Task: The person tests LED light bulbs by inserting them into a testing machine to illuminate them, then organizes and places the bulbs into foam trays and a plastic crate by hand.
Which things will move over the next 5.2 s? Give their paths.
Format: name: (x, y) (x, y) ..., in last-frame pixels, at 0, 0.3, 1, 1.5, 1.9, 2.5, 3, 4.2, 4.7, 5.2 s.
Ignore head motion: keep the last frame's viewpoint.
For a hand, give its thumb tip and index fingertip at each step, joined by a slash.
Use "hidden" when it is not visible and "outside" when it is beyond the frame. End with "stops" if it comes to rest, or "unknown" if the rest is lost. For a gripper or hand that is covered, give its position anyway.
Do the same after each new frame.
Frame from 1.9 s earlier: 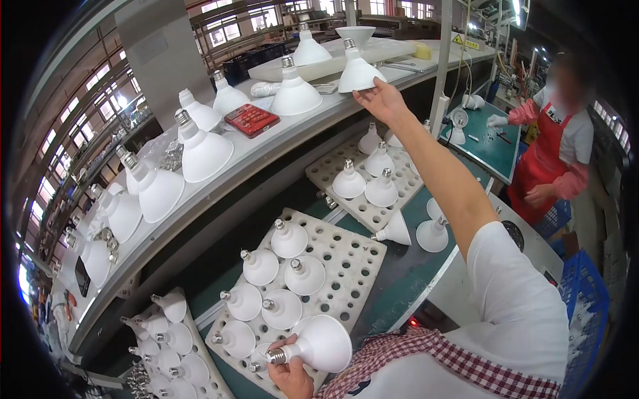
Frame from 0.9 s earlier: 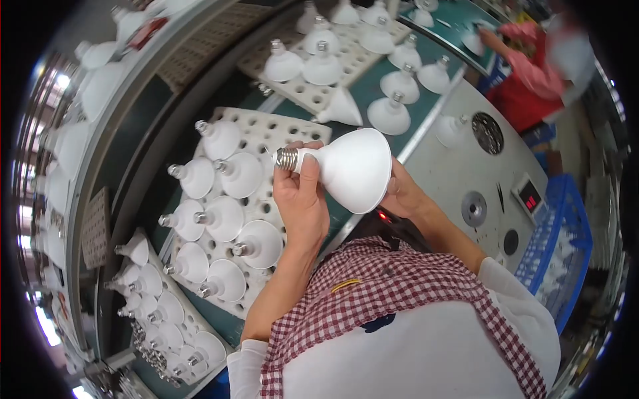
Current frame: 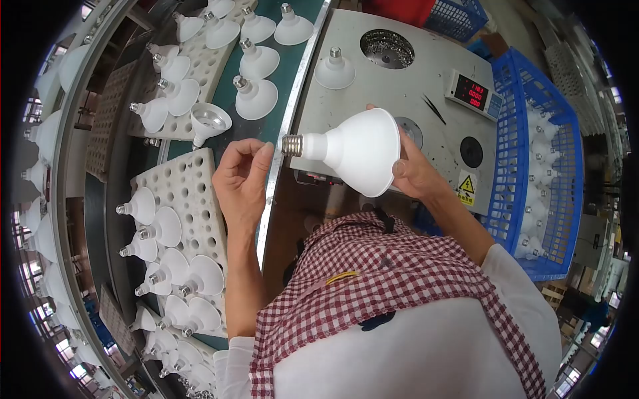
white LED bulb: (354, 151) (371, 156) (380, 153) (431, 151) (436, 154) (438, 162) (479, 155) (403, 111) (375, 120) (353, 121)
clear bag of small metal parts: (44, 261) (44, 261) (44, 261) (44, 261) (44, 261) (44, 261) (44, 261) (44, 261) (44, 261) (53, 251)
left hand: (267, 149)/(266, 149) (288, 155)/(284, 158) (292, 154)/(292, 156) (356, 122)/(357, 116) (378, 117)/(376, 121) (392, 137)/(387, 136) (291, 167)/(280, 159) (41, 270)/(36, 268) (29, 226)/(30, 228) (43, 235)/(43, 241)
right hand: (397, 165)/(367, 113) (420, 179)/(382, 115) (423, 187)/(391, 111) (473, 162)/(434, 129) (476, 171)/(440, 133) (476, 180)/(443, 139) (501, 166)/(491, 144) (434, 117)/(419, 96) (403, 132)/(399, 106) (378, 130)/(379, 100)

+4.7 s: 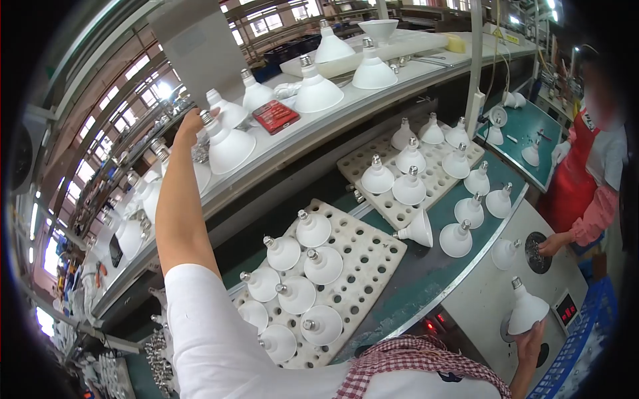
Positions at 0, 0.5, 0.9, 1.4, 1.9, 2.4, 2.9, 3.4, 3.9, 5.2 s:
white LED bulb: (526, 308) (521, 304) (520, 305) (522, 303) (548, 341) (553, 364) (552, 361) (549, 353) (550, 343) (529, 322)
clear bag of small metal parts: (201, 152) (200, 153) (195, 125) (179, 66) (543, 144) (557, 173) hidden hidden hidden hidden
left hand: (218, 112)/(210, 112) (203, 130)/(195, 132) (188, 108)/(185, 106) (166, 28)/(161, 27) (530, 84)/(529, 81) (553, 137)/(555, 131) (461, 303)/(466, 295) (447, 305)/(450, 299) (447, 306)/(449, 298) (537, 299)/(537, 289)
right hand: (538, 322)/(539, 305) (534, 316)/(535, 298) (532, 316)/(535, 298) (535, 314)/(536, 295) (560, 352)/(559, 334) (562, 370)/(565, 367) (548, 368)/(568, 352) (546, 359)/(561, 339) (543, 353)/(562, 325) (555, 319)/(532, 309)

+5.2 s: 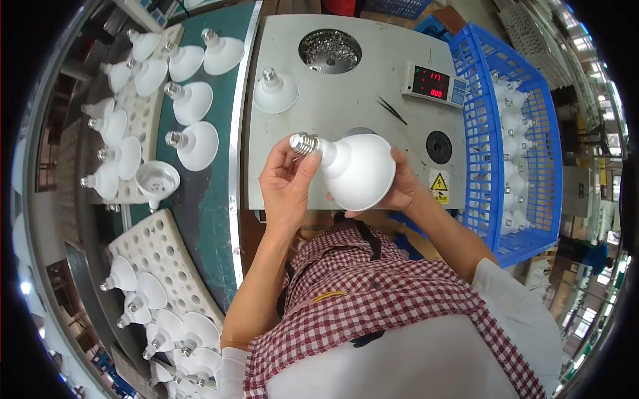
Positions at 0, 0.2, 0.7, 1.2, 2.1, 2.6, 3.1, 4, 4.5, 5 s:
white LED bulb: (351, 170) (346, 158) (263, 44) (277, 44) stops
white LED bulb: (149, 292) (149, 292) (149, 292) (149, 292) (216, 261) (297, 237) (452, 157) (424, 132) (356, 142) (355, 109)
white LED bulb: (121, 273) (121, 273) (121, 273) (121, 273) (121, 273) (121, 273) (118, 272) (193, 213) (198, 211) (199, 212)
left hand: (316, 153)/(306, 133) (321, 129)/(309, 110) (258, 27)/(246, 24) (149, 246)/(125, 247) (141, 321)/(138, 303) (146, 277)/(132, 265) (100, 269)/(93, 276) (166, 218)/(162, 218) (166, 218)/(167, 219) (185, 211)/(174, 206)
right hand: (397, 143)/(343, 147) (401, 134)/(343, 147) (449, 174)/(408, 169) (312, 182)/(299, 185) (219, 332)/(182, 237) (311, 251)/(289, 196) (447, 169)/(469, 139) (422, 152)/(424, 111) (363, 166)/(342, 126) (377, 112)/(359, 96)

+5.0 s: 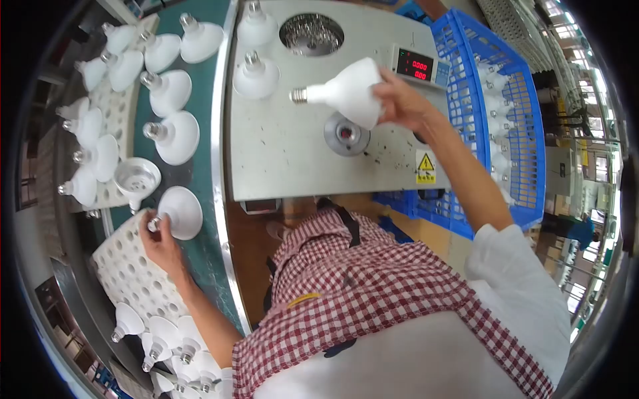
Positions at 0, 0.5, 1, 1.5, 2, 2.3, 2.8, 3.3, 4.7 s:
white LED bulb: (347, 93) (357, 45) (364, 11) (371, 14) stops
white LED bulb: (178, 213) (181, 216) (226, 209) (306, 136) (354, 162) (346, 170) (347, 173) (368, 173) (437, 122)
left hand: (161, 216)/(150, 211) (158, 232)/(142, 229) (207, 214)/(186, 213) (266, 128)/(246, 118) (245, 158)/(252, 154) (230, 183)/(235, 182) (246, 193)/(255, 175) (275, 169)/(283, 176) (281, 208)/(279, 200)
right hand: (374, 97)/(352, 77) (404, 35)/(350, 31) (386, 11)/(369, 12) (360, 123)/(337, 77) (425, 201)/(369, 111) (406, 231)/(366, 114) (399, 242)/(378, 120) (418, 246)/(406, 124) (439, 141)/(438, 104)

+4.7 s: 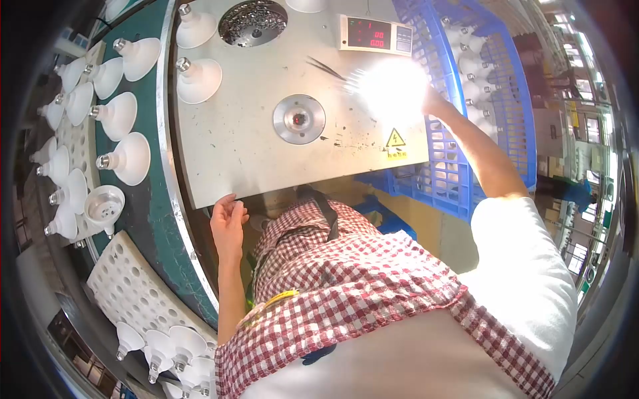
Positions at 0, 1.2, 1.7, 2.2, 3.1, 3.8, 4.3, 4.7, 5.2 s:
white LED bulb: (393, 90) (303, 112) (269, 142) (227, 99) (132, 65) stops
white LED bulb: (187, 345) (187, 345) (187, 345) hidden hidden (182, 352) (150, 282) (336, 108) (401, 94)
left hand: (239, 204)/(236, 197) (225, 236)/(223, 230) (205, 171)/(190, 145) (166, 79)/(150, 70) (135, 48)/(121, 34) (178, 362)/(176, 369) (120, 326)/(115, 309) (162, 244)/(145, 239) (171, 249)/(158, 250)
right hand: (397, 108)/(390, 71) (311, 144)/(270, 103) (284, 117)/(247, 123) (317, 83)/(271, 107) (348, 94)/(329, 97) (177, 248)/(172, 244) (167, 328)/(114, 242) (353, 138)/(357, 70) (400, 116)/(405, 71)

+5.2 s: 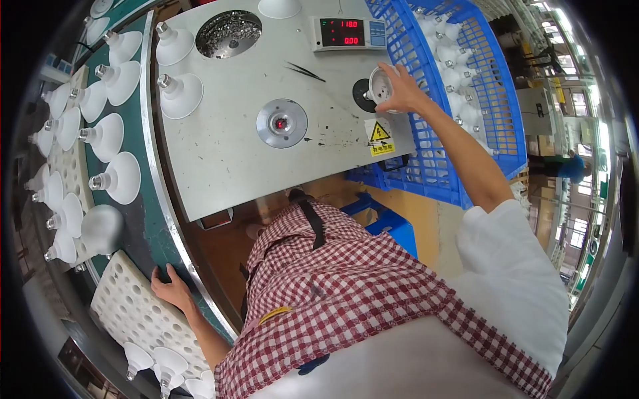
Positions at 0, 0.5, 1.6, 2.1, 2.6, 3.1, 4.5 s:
white LED bulb: (380, 88) (380, 85) (252, 124) (222, 176) hidden (72, 81) (72, 81)
white LED bulb: (138, 358) (138, 358) (138, 358) (138, 358) (138, 358) (138, 358) (160, 230)
left hand: (167, 266)/(155, 268) (166, 265)/(154, 269) (169, 228)/(151, 217) (149, 183)/(133, 155) unknown
right hand: (381, 111)/(381, 64) (380, 103)/(377, 64) (259, 118)/(242, 96) (270, 121)/(212, 164) (365, 125)/(331, 134) (346, 133)/(324, 141) (169, 339)/(96, 232)

